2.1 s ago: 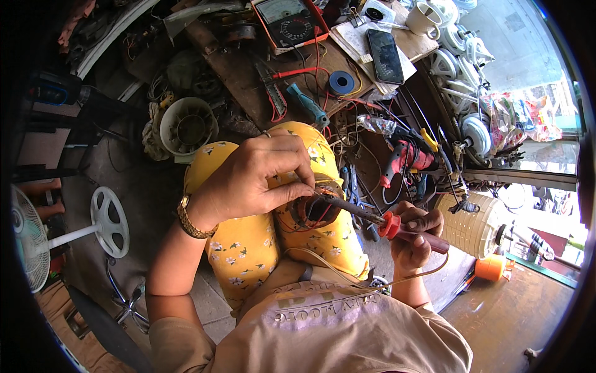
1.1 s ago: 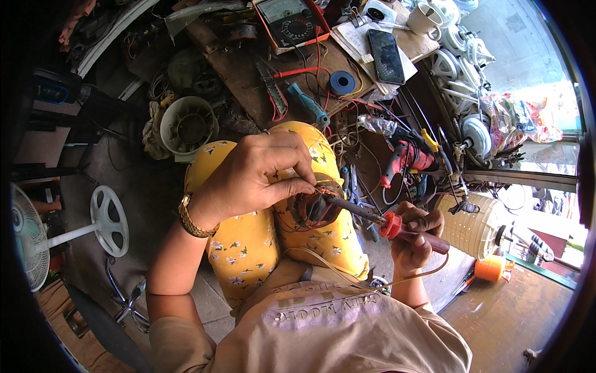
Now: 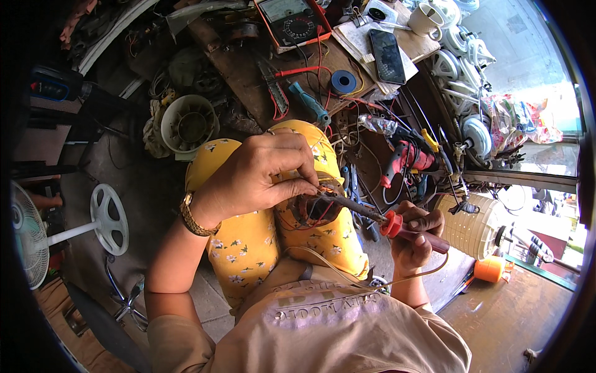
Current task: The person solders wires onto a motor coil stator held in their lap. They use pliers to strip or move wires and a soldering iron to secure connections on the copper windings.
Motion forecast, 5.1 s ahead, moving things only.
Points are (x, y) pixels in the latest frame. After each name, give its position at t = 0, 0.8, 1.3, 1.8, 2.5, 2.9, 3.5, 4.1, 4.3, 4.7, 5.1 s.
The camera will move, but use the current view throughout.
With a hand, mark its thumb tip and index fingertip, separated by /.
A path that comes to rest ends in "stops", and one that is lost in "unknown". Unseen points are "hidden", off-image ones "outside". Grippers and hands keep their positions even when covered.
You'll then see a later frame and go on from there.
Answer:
thin silver solder wire: (319, 190) (320, 190) (320, 190) (319, 181) (308, 201) (305, 180) (313, 187) stops
left hand: (313, 195)/(307, 182) (312, 195)/(308, 182) (313, 195)/(309, 183) (308, 183)/(310, 174) (302, 208)/(293, 201) (287, 185)/(293, 177) (296, 188)/(298, 183) stops

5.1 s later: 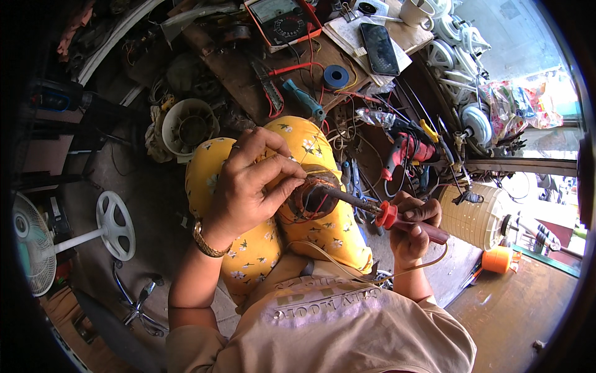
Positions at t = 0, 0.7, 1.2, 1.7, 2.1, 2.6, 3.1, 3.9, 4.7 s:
red-handled soldering iron: (386, 214) (389, 213) (389, 212) (391, 214) (389, 213) (389, 213) (388, 212) (389, 212) (406, 190)
thin silver solder wire: (308, 178) (308, 177) (294, 194) (311, 191) (310, 190) (309, 191) (311, 191) (311, 193) (303, 184)
left hand: (295, 180)/(293, 174) (292, 178)/(293, 172) (303, 203)/(284, 190) (310, 197)/(300, 196) (307, 194)/(300, 194) (306, 195)/(299, 196) (308, 195)/(302, 197) (309, 198)/(301, 199) (310, 199)/(298, 191)
right hand: (416, 231)/(408, 215) (416, 230)/(414, 215) (416, 230)/(414, 215) (420, 230)/(413, 216) (415, 230)/(412, 216) (416, 229)/(413, 215) (415, 228)/(411, 215) (416, 228)/(413, 214) (429, 216)/(424, 197)

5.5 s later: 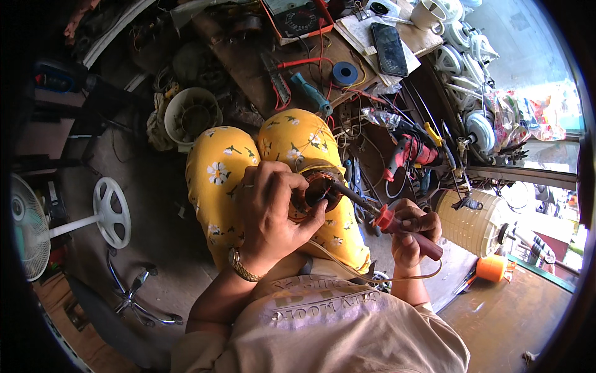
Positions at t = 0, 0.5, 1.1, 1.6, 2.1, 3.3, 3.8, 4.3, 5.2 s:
red-handled soldering iron: (385, 218) (384, 218) (386, 218) (386, 217) (386, 216) (414, 204) (411, 204) (410, 204) (416, 211)
thin silver solder wire: (308, 185) (309, 186) (310, 186) (311, 186) (312, 185) (313, 160) (308, 154) (309, 158) (299, 166)
left hand: (321, 201)/(303, 187) (320, 202)/(304, 188) (319, 199)/(303, 189) (320, 197)/(305, 189) (320, 198)/(305, 189) (315, 183)/(311, 174) (309, 182)/(316, 174) (301, 165)/(297, 162) (295, 186)/(289, 174)
right hand: (402, 243)/(408, 224) (402, 242)/(408, 223) (405, 243)/(409, 224) (403, 241)/(409, 224) (404, 240)/(410, 224) (433, 224)/(434, 213) (430, 225)/(430, 214) (429, 226)/(430, 213) (444, 221)/(438, 211)

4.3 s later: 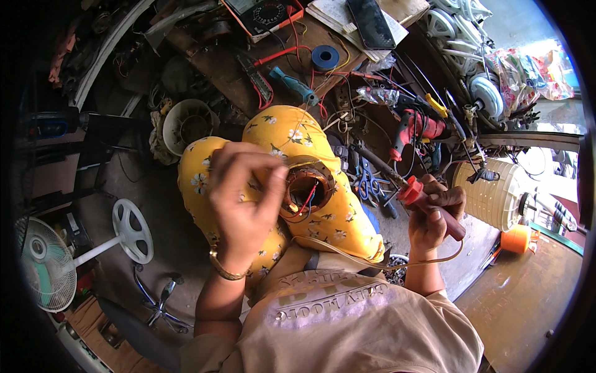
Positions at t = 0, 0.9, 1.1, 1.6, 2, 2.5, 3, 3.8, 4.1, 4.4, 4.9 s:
red-handled soldering iron: (411, 190) (419, 196) (418, 193) (402, 209) (394, 213) stops
thin silver solder wire: (287, 159) (298, 161) (302, 160) (304, 186) (309, 194) (311, 193) (311, 193) (312, 190) (314, 190) stops
left hand: (280, 167)/(274, 165) (280, 188)/(272, 176) (274, 176)/(275, 166) (293, 186)/(289, 184) (285, 189)/(294, 186) (287, 188)/(296, 186) (287, 188)/(296, 186) (288, 188)/(298, 183) stops
right hand: (434, 213)/(436, 197) (451, 206)/(444, 194) (450, 204)/(443, 192) (433, 220)/(431, 205) (426, 225)/(422, 208) stops

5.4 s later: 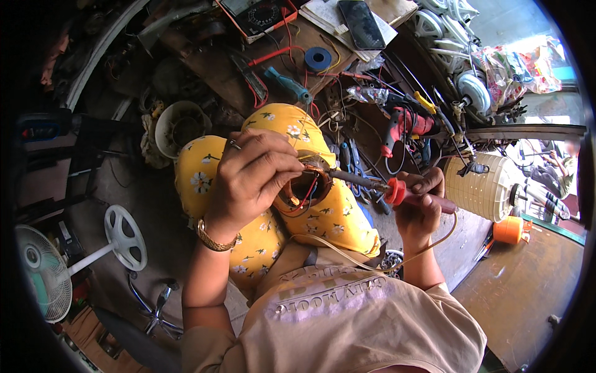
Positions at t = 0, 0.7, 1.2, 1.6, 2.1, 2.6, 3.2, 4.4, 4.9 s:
red-handled soldering iron: (395, 191) (478, 138) (231, 30) (177, 48) (99, 170) hidden hidden hidden hidden
thin silver solder wire: (306, 170) (267, 100) hidden hidden hidden hidden (257, 113) stops
left hand: (297, 170)/(293, 164) (241, 139)/(249, 122) (184, 61)/(261, 55) (163, 58)/(194, 68) (117, 188)/(122, 179) (174, 204)/(179, 201) (151, 197)/(158, 197) (98, 214)/(80, 206) (133, 201)/(112, 185)
right hand: (429, 197)/(420, 186) (474, 156)/(476, 147) (240, 6)/outside (219, 37)/(193, 24) (396, 75)/(401, 52) (430, 142)/(435, 128) (397, 187)/(395, 186) (329, 103)/(332, 104) (327, 105)/(330, 104)

